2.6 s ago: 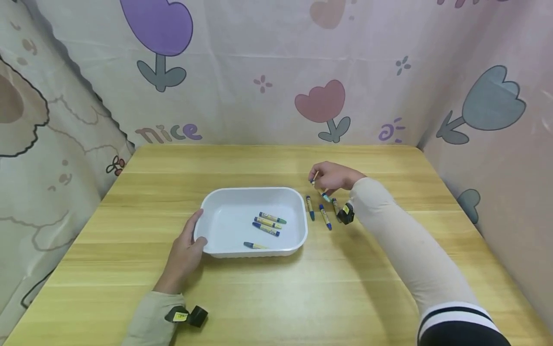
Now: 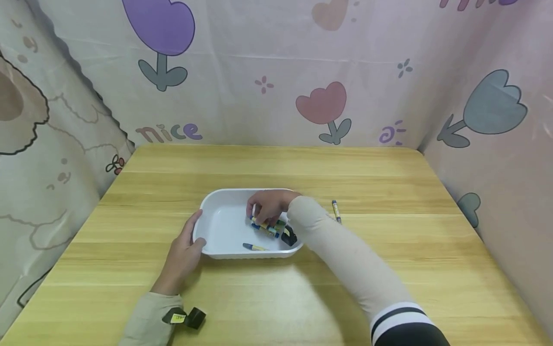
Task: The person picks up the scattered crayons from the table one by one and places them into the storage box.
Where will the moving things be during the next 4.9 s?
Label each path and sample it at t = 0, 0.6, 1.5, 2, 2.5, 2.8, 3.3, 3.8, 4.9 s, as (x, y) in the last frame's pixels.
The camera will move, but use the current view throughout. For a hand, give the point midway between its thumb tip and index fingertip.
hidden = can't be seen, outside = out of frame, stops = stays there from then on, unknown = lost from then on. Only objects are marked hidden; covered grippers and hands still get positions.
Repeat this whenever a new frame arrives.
light green crayon with yellow wrapper: (261, 225) (262, 230) (257, 243) stops
gray crayon with yellow wrapper: (336, 211) (336, 211) (336, 211) (336, 211) (336, 211) (336, 211) (338, 213) (336, 211) (316, 195)
right hand: (247, 223) (246, 230) (252, 207) (286, 180) (319, 193) (326, 198) (329, 206) (327, 203) (303, 187)

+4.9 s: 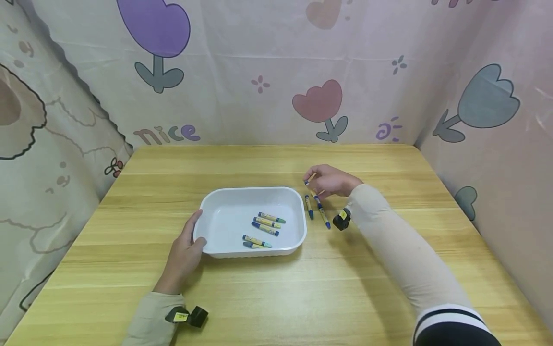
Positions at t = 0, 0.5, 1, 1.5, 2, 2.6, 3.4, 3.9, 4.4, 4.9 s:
gray crayon with yellow wrapper: (313, 191) (303, 189) (290, 192) (276, 196) (267, 204) (259, 222) (259, 234) stops
right hand: (301, 185) (291, 183) (275, 184) (260, 190) (251, 201) (245, 220) (249, 216) (262, 195) (292, 186) (309, 193)

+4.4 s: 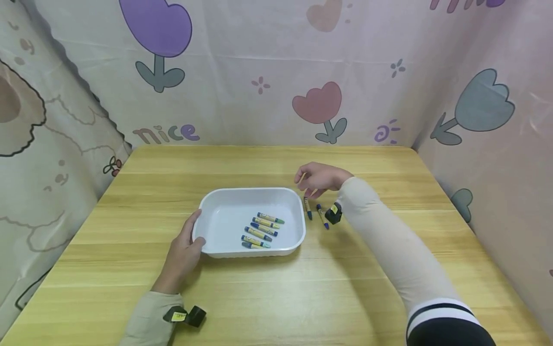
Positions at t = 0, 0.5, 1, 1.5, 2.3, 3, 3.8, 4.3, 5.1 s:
blue crayon with yellow wrapper: (322, 216) (322, 216) (322, 216) (324, 217) (322, 197) (308, 191) (288, 196) (276, 202) (263, 212)
right hand: (292, 186) (308, 193) (313, 205) (316, 210) (308, 190) (292, 185) (271, 191) (259, 198) (248, 210)

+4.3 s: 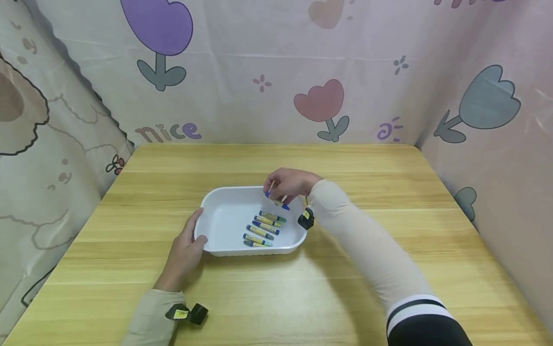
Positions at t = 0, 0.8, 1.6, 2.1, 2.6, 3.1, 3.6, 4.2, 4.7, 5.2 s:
blue crayon with yellow wrapper: (276, 201) (263, 211) (252, 217) (223, 237) stops
right hand: (261, 196) (249, 209) (240, 216) (235, 215) (240, 212) (251, 198) (282, 184) (300, 194) (301, 200) (303, 200)

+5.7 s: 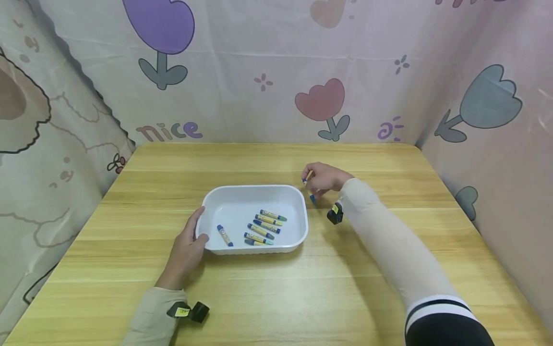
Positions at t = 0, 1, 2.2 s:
dark teal crayon with yellow wrapper: (309, 191) (270, 204) (231, 235)
right hand: (299, 184) (256, 198) (237, 209)

